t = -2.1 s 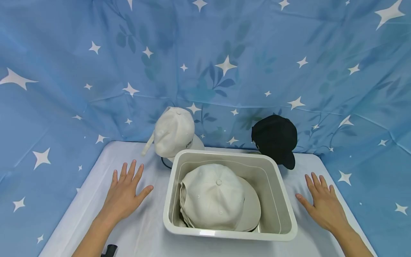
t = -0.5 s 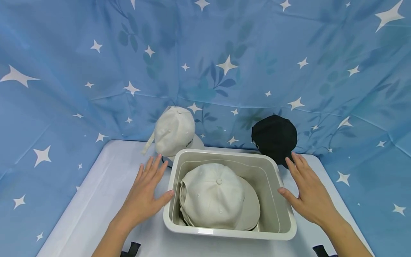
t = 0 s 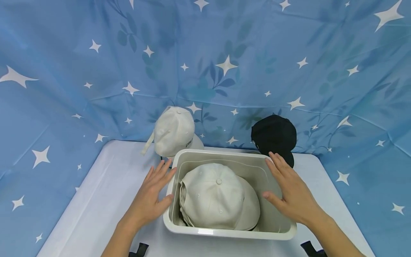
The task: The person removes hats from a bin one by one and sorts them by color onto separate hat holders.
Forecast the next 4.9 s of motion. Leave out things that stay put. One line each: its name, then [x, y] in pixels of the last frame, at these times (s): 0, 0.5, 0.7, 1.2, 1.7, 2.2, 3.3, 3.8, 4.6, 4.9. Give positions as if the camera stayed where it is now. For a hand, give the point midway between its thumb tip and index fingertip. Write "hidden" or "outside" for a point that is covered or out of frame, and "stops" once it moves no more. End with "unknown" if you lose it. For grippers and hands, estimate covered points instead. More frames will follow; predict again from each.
white baseball cap: [216, 196] [216, 196] [216, 196] [216, 196] [216, 196] [215, 197] [216, 197] [217, 195] [223, 192] [226, 188]
right hand: [267, 175] [249, 179] [243, 181] [234, 184] [230, 190] [233, 191] [241, 188] [241, 184] [246, 175] [249, 168]

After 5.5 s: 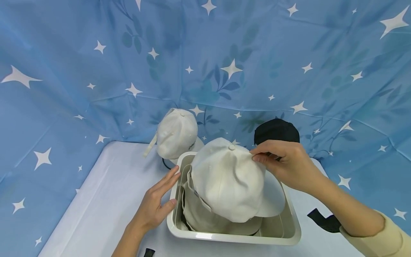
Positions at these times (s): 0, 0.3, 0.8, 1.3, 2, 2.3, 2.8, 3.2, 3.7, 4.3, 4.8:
white baseball cap: [232, 180] [231, 170] [228, 149] [224, 124] [207, 109] [196, 110] [186, 118] [184, 123] [183, 126] [180, 129] [177, 133]
right hand: [257, 160] [255, 149] [252, 128] [251, 104] [234, 87] [221, 90] [208, 99] [203, 104] [201, 107] [197, 111] [194, 117]

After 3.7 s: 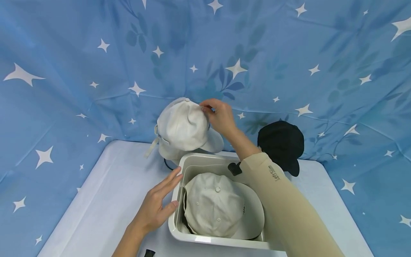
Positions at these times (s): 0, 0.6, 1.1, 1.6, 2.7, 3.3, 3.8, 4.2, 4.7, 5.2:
white baseball cap: [186, 126] [183, 130] [179, 134] stops
right hand: [204, 107] [201, 112] [197, 118] [196, 121] [213, 115] [224, 119] [235, 131] [235, 145] [236, 162] [237, 180]

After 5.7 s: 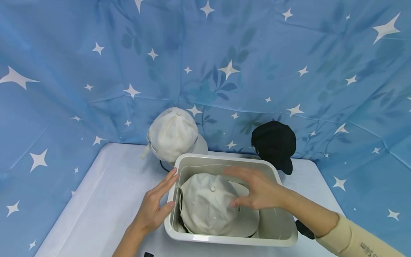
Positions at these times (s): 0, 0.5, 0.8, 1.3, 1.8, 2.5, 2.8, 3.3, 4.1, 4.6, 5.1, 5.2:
white baseball cap with dark logo: [214, 204] [214, 204] [214, 204] [214, 204] [213, 204] [214, 204] [214, 203] [218, 203] [224, 198] [226, 195] [229, 186] [229, 184]
right hand: [230, 188] [227, 195] [225, 197] [223, 197] [225, 196] [230, 196] [231, 194] [237, 190] [245, 180] [248, 174] [251, 165] [252, 163]

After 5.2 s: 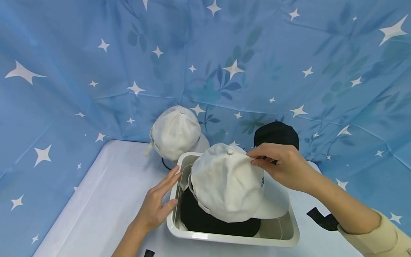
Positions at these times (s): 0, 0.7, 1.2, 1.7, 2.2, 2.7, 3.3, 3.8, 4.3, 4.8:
white baseball cap with dark logo: [233, 183] [231, 163] [229, 145] [223, 132] [211, 121] [199, 118] [188, 122] [185, 123] [182, 126] [179, 130]
right hand: [256, 162] [255, 142] [254, 126] [249, 113] [236, 102] [222, 99] [210, 104] [206, 105] [202, 108] [198, 114]

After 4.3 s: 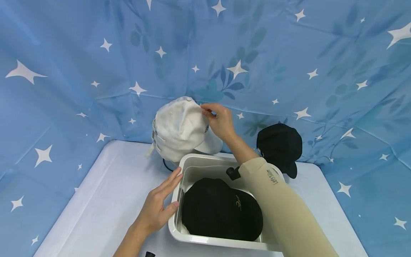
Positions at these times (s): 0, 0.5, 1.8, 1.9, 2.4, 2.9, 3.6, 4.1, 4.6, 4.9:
right hand: [205, 109] [201, 115] [203, 124] [204, 124] [221, 117] [234, 122] [247, 147] [250, 165] [247, 184] [241, 190]

